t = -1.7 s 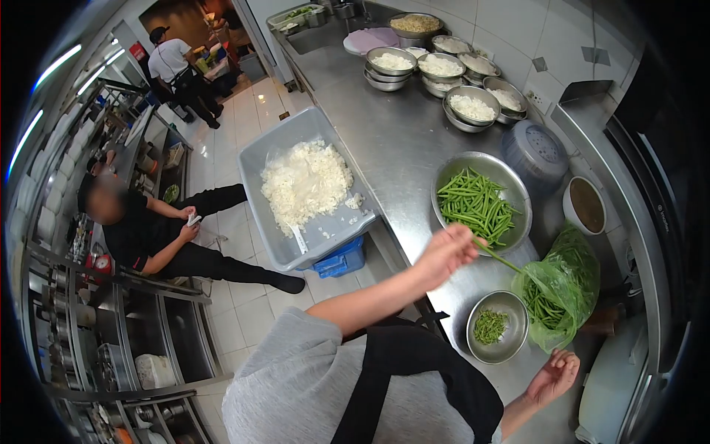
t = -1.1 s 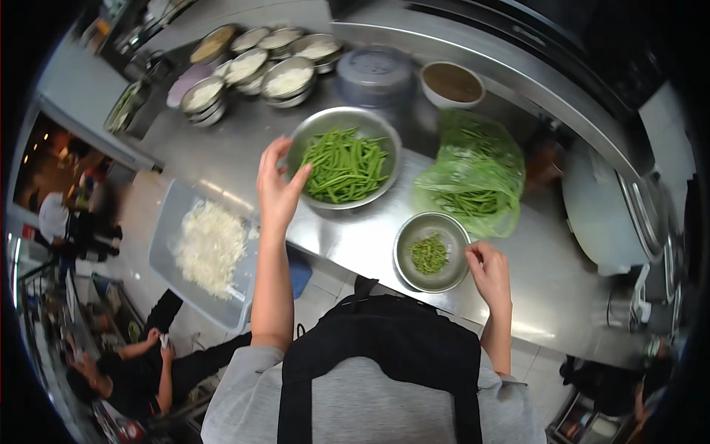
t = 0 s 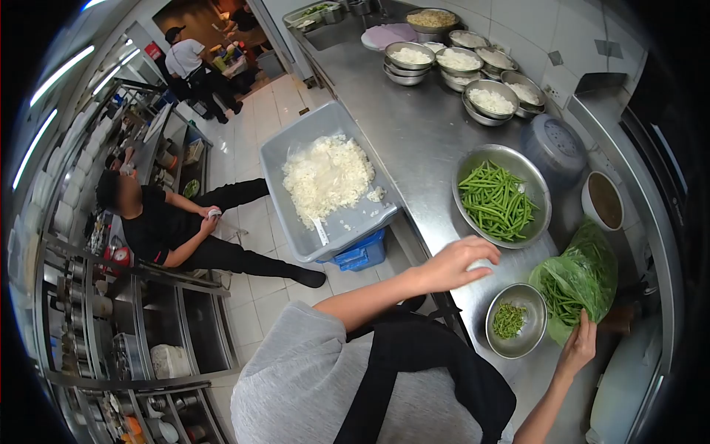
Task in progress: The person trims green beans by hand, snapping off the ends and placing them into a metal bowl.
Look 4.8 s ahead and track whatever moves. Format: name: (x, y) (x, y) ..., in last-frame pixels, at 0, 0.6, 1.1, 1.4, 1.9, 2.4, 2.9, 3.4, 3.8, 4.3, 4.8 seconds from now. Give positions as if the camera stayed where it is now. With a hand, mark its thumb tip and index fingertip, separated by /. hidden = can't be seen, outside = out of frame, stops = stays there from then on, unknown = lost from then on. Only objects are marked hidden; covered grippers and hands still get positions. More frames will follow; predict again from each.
green beans: (579, 320) (525, 318) (532, 319) (515, 311) (511, 346) (529, 359) (532, 354) (500, 293) (527, 306) (509, 344) (495, 211)
left hand: (488, 271)/(493, 261) (514, 315)/(517, 316) (498, 310)/(499, 307) (497, 326)/(493, 319) (494, 343)/(490, 338) (516, 357)/(514, 358) (522, 357)/(517, 361) (505, 287)/(506, 284) (533, 302)/(533, 297) (516, 350)/(519, 344) (504, 212)/(493, 190)
right hand: (579, 321)/(583, 308) (532, 313)/(533, 306) (553, 319)/(551, 319) (538, 335)/(539, 335) (519, 348)/(520, 341) (542, 362)/(540, 361) (556, 346)/(553, 346) (552, 330)/(550, 331) (530, 338)/(531, 334) (543, 317)/(537, 313) (509, 316)/(512, 319)

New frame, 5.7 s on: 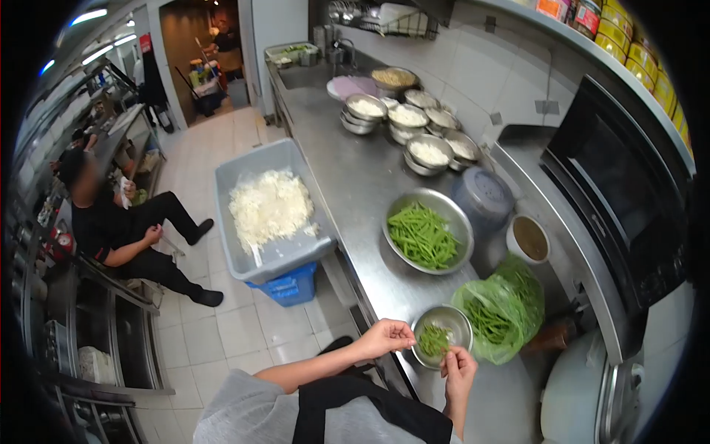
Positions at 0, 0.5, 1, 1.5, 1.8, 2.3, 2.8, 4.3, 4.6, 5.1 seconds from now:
green beans: (427, 345) (477, 353) (414, 336) (357, 297) (366, 293) (240, 215) (375, 308) hidden hidden hidden
green beans: hidden hidden hidden hidden hidden hidden hidden hidden (485, 315) (453, 316)
left hand: (414, 338)/(414, 339) (458, 339)/(464, 322) (412, 335)/(415, 333) (362, 294)/(358, 300) (367, 290)/(365, 291) (241, 210)/(244, 209) (377, 305)/(378, 304) (400, 230)/(406, 221) (423, 261)/(428, 256) (444, 314)/(446, 318)
right hand: (449, 349)/(444, 347) (479, 359)/(475, 351) (419, 342)/(409, 348) (387, 315)/(384, 329) (381, 306)/(377, 310) (359, 293)/(356, 304) (385, 320)/(385, 318) (478, 313)/(484, 306) (488, 314)/(490, 312) (467, 316)/(467, 313)

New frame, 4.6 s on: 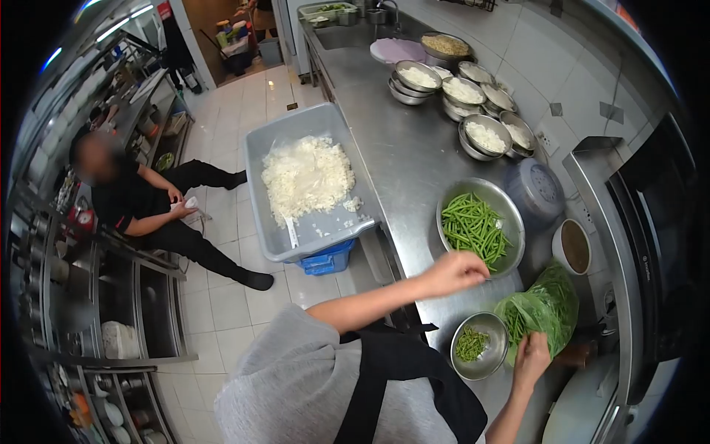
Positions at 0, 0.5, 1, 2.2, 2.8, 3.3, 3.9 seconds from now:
green beans: (526, 335) (499, 335) (492, 349) (491, 334) (471, 335) (383, 277) (379, 247)
left hand: (481, 277)/(486, 270) (490, 333)/(491, 335) (482, 341)/(477, 343) (482, 331)/(483, 329) (457, 332)/(460, 336) (373, 286)/(382, 285) (379, 247)/(391, 245)
right hand: (529, 335)/(532, 333) (511, 337)/(511, 334) (508, 363)/(511, 358) (503, 342)/(507, 345) (496, 337)/(495, 337) outside (306, 303)/(309, 294)

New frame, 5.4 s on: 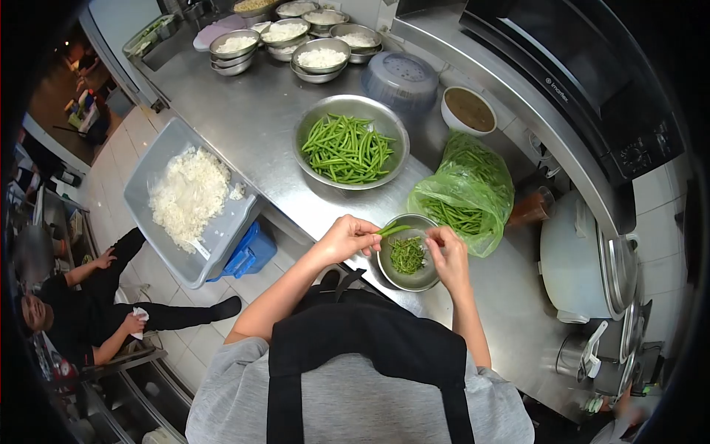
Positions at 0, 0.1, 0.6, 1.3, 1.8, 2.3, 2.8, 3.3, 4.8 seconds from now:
green beans: (393, 230) (397, 230) (403, 246) (394, 240) (402, 222) (363, 200) (351, 212) (361, 220) (341, 220)
left hand: (378, 235)/(384, 237) (380, 236)/(385, 237) (382, 245)/(391, 247) (388, 250)/(384, 242) (394, 229)/(400, 227) (347, 170)/(358, 171) (339, 187)/(349, 184) (339, 212)/(350, 206) (324, 197)/(334, 194)
right hand: (427, 239)/(429, 235) (420, 234)/(423, 229) (425, 246)/(428, 246) (398, 241)/(399, 236) (406, 222)/(406, 225) (432, 243)/(431, 246) (414, 250)/(411, 232) (394, 237)/(394, 240) (430, 245)/(429, 248)

